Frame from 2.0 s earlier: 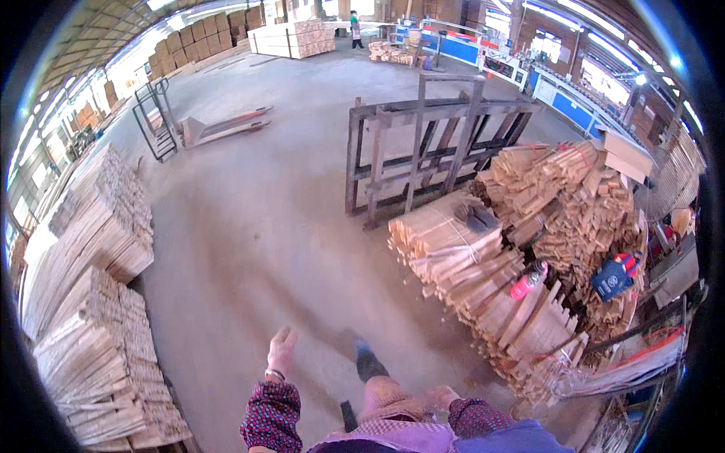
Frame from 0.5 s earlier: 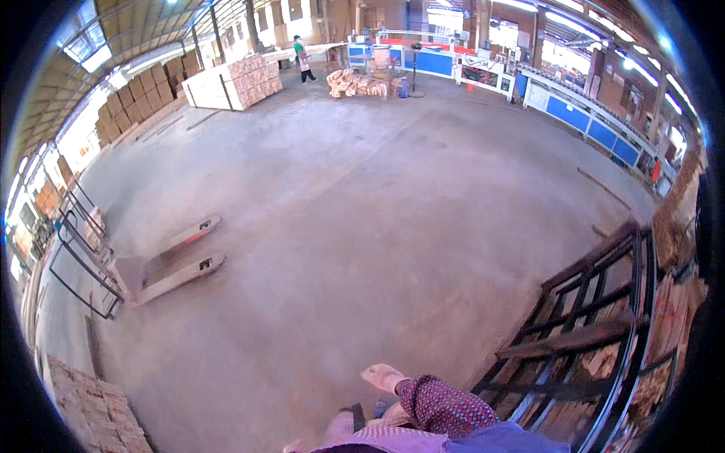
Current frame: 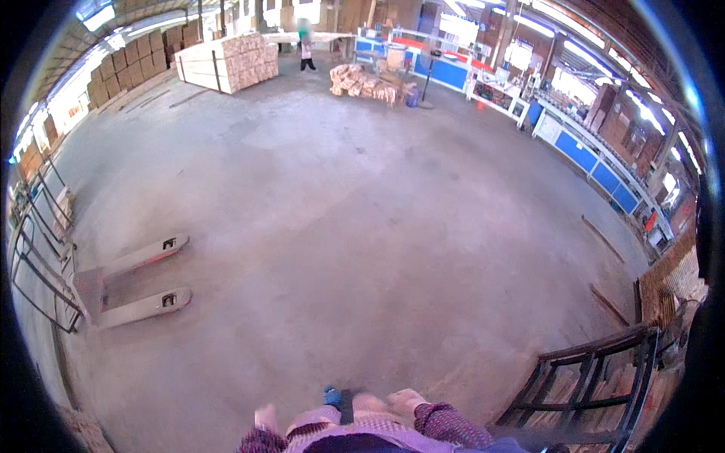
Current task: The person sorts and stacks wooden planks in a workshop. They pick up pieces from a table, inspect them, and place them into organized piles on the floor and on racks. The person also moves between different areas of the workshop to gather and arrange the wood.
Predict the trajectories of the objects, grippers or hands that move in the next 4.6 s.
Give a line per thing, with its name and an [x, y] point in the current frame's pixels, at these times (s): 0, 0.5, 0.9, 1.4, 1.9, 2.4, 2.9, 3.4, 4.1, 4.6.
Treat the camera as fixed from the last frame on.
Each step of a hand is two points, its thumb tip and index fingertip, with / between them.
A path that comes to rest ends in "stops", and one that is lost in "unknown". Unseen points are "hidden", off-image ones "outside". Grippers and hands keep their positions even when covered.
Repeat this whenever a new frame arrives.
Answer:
left hand: [276, 409]/[275, 407] [279, 284]/[279, 282] [264, 266]/[262, 268] [294, 134]/[293, 137] [263, 157]/[260, 160] [284, 96]/[284, 99] [273, 109]/[272, 111] [280, 81]/[280, 82] [274, 85]/[273, 87] [284, 56]/[284, 58]
right hand: [390, 396]/[394, 396] [375, 291]/[379, 293] [338, 179]/[341, 187] [351, 188]/[354, 193] [314, 108]/[316, 113] [327, 120]/[330, 125] [310, 83]/[312, 87] [311, 87]/[314, 90] [302, 60]/[303, 63] [305, 69]/[306, 71]

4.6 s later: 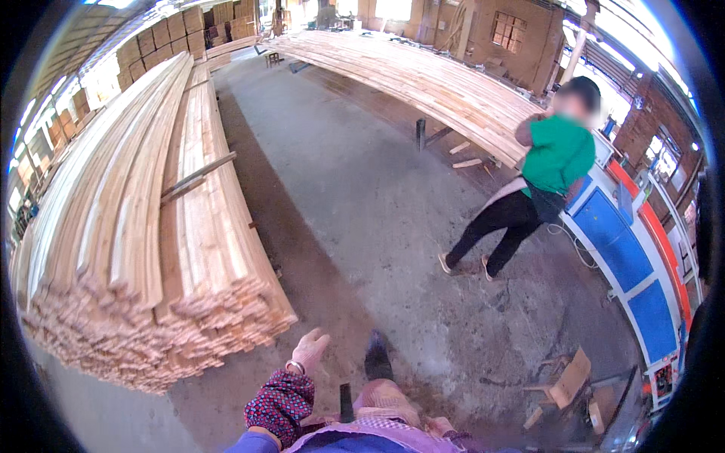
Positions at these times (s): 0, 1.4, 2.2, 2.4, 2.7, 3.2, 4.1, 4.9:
left hand: [326, 338]/[325, 338] [266, 163]/[263, 166] [252, 100]/[251, 104] [251, 104]/[250, 106] [240, 110]/[239, 111] [236, 79]/[236, 81] [230, 80]/[228, 81] [256, 49]/[257, 50]
right hand: [420, 428]/[423, 420] [333, 133]/[337, 138] [303, 106]/[307, 112] [297, 104]/[300, 106] [271, 75]/[274, 79] [274, 83]/[276, 86] [261, 54]/[263, 56] [269, 52]/[272, 54]

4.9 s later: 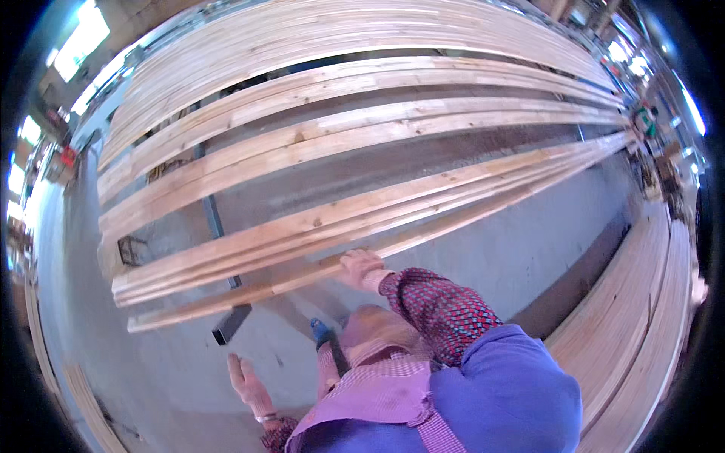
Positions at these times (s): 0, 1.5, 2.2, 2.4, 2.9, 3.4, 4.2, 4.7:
single long wooden plank: [379, 200] [436, 157] [367, 172] [289, 210] [230, 223] [178, 294] [116, 350] [73, 377]
left hand: [246, 364]/[235, 355] [241, 213]/[254, 212] [263, 201]/[273, 195] [176, 242]/[185, 234] [113, 271]/[118, 257] [176, 281]/[184, 278] [108, 350]/[117, 345] [72, 360]/[69, 359]
right hand: [334, 270]/[344, 253] [434, 149]/[426, 151] [331, 197]/[333, 201] [398, 195]/[399, 147] [452, 172]/[439, 151] [262, 285]/[236, 260] [176, 340]/[175, 340] [97, 377]/[99, 363]

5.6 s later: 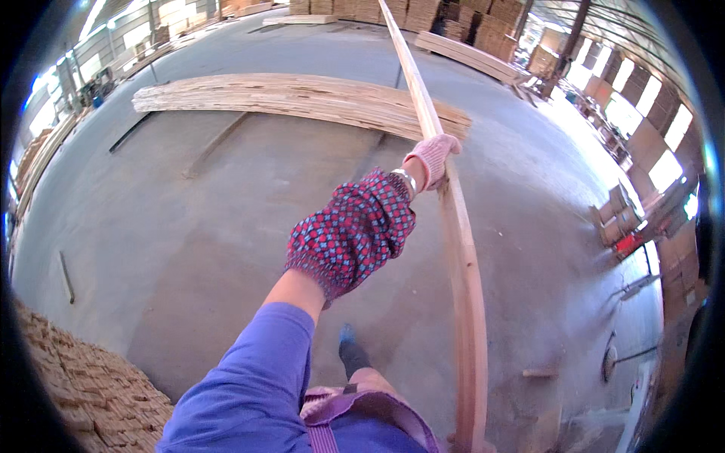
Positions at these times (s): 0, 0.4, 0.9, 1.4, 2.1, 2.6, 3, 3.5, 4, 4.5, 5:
single long wooden plank: [459, 243] [403, 170] [335, 144] [280, 121] [248, 105] [244, 96] [236, 92] [235, 99] [277, 115] [286, 129] [285, 138]
left hand: [456, 153]/[449, 151] [392, 114]/[388, 120] [323, 113]/[324, 120] [293, 121]/[290, 125] [245, 104]/[248, 108] [241, 98]/[244, 98] [234, 94]/[236, 94] [253, 96]/[253, 101] [246, 123]/[242, 120] [247, 118]/[244, 126] [243, 129]/[244, 137]
right hand: outside/[449, 448] [457, 379]/[453, 367] [445, 305]/[447, 295] [371, 176]/[375, 174] [320, 120]/[334, 124] [302, 105]/[309, 104] [284, 94]/[289, 94] [257, 100]/[263, 97] [272, 104]/[280, 108] [300, 124]/[297, 128] [298, 131]/[294, 135]

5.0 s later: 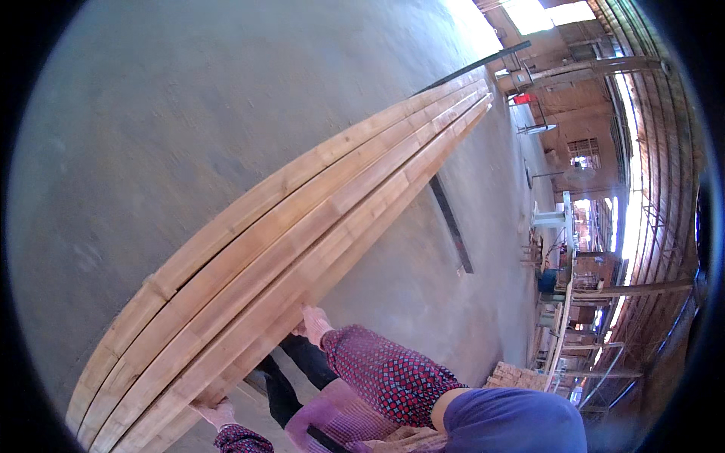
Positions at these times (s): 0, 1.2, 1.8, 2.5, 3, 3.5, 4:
single long wooden plank: [278, 326] [221, 368] [247, 350] [247, 350] [247, 350] hidden hidden
left hand: [188, 398]/[193, 389] [241, 355]/[235, 345] [262, 411]/[253, 405] [369, 294]/[363, 299] [434, 212]/[428, 215] [494, 233]/[492, 231] [498, 249]/[495, 244]
right hand: [302, 304]/[295, 311] [279, 324]/[284, 325] [363, 322]/[362, 328] [447, 327]/[441, 330] [454, 338]/[444, 339] [456, 328]/[450, 329] [520, 310]/[513, 313]

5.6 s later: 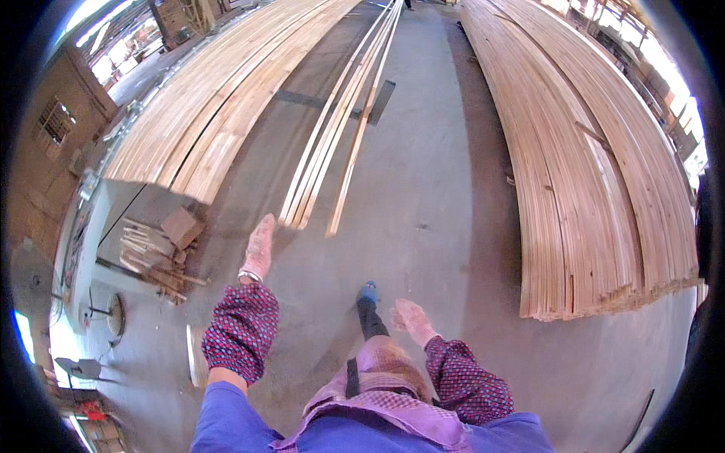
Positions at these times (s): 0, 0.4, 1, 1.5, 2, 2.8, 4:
bundle of long wooden planks: [360, 74] [366, 59] [358, 51] [369, 39] [453, 50] [594, 93] [638, 125]
left hand: [266, 231]/[269, 223] [288, 185]/[298, 185] [304, 165]/[320, 178] [324, 67]/[347, 82] [478, 70]/[487, 83] [650, 173]/[648, 177] [677, 190]/[670, 195]
right hand: [394, 305]/[391, 305] [338, 238]/[337, 230] [316, 192]/[303, 202] [345, 118]/[321, 131] [543, 169]/[493, 154] [633, 263]/[651, 256] [678, 293]/[677, 293]

